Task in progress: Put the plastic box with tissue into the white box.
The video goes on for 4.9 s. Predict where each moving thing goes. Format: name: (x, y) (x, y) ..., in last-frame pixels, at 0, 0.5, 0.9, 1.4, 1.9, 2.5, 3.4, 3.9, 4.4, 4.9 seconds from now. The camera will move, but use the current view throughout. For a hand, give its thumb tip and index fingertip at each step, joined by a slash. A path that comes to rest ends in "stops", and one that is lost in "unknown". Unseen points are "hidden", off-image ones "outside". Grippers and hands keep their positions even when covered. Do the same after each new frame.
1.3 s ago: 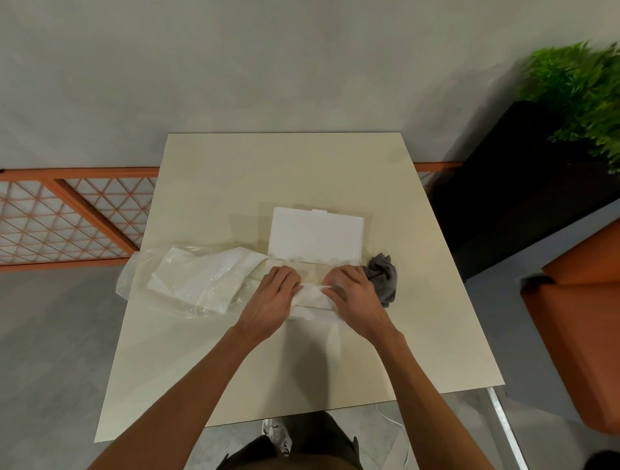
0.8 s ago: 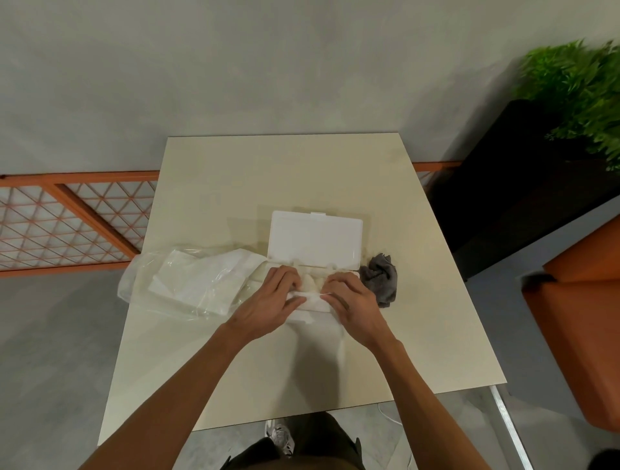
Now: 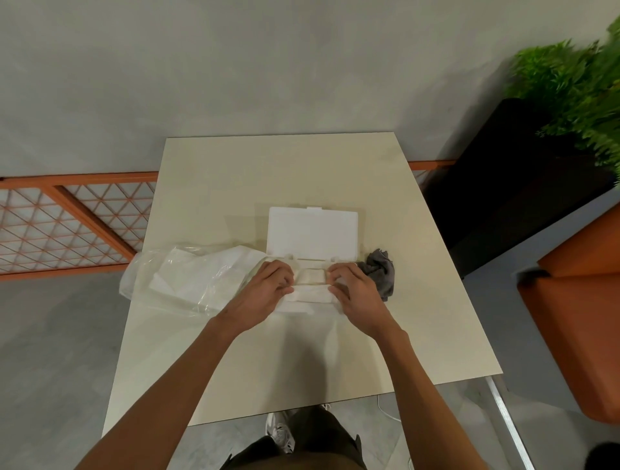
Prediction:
white box with hinged lid: (312, 260) (312, 260) (312, 260) (312, 260) (312, 260) (310, 258) (325, 175) (346, 135) (353, 139) (352, 141)
clear plastic box with tissue: (311, 285) (310, 285) (310, 285) (310, 284) (311, 285) (310, 284) (325, 200) (346, 153) (355, 154) (355, 157)
left hand: (291, 289)/(290, 285) (289, 288)/(288, 288) (299, 292)/(297, 279) (294, 285)/(291, 285) (287, 283)/(285, 286) (259, 284)/(264, 284) (280, 199)/(290, 194) (314, 152)/(322, 152) (325, 154)/(331, 155) (326, 154)/(323, 154)
right hand: (333, 288)/(331, 282) (335, 287)/(334, 286) (323, 293)/(324, 279) (329, 284)/(333, 285) (334, 285)/(333, 286) (357, 279)/(355, 283) (370, 197)/(367, 193) (381, 152)/(376, 152) (386, 151)/(381, 153) (387, 153)/(383, 153)

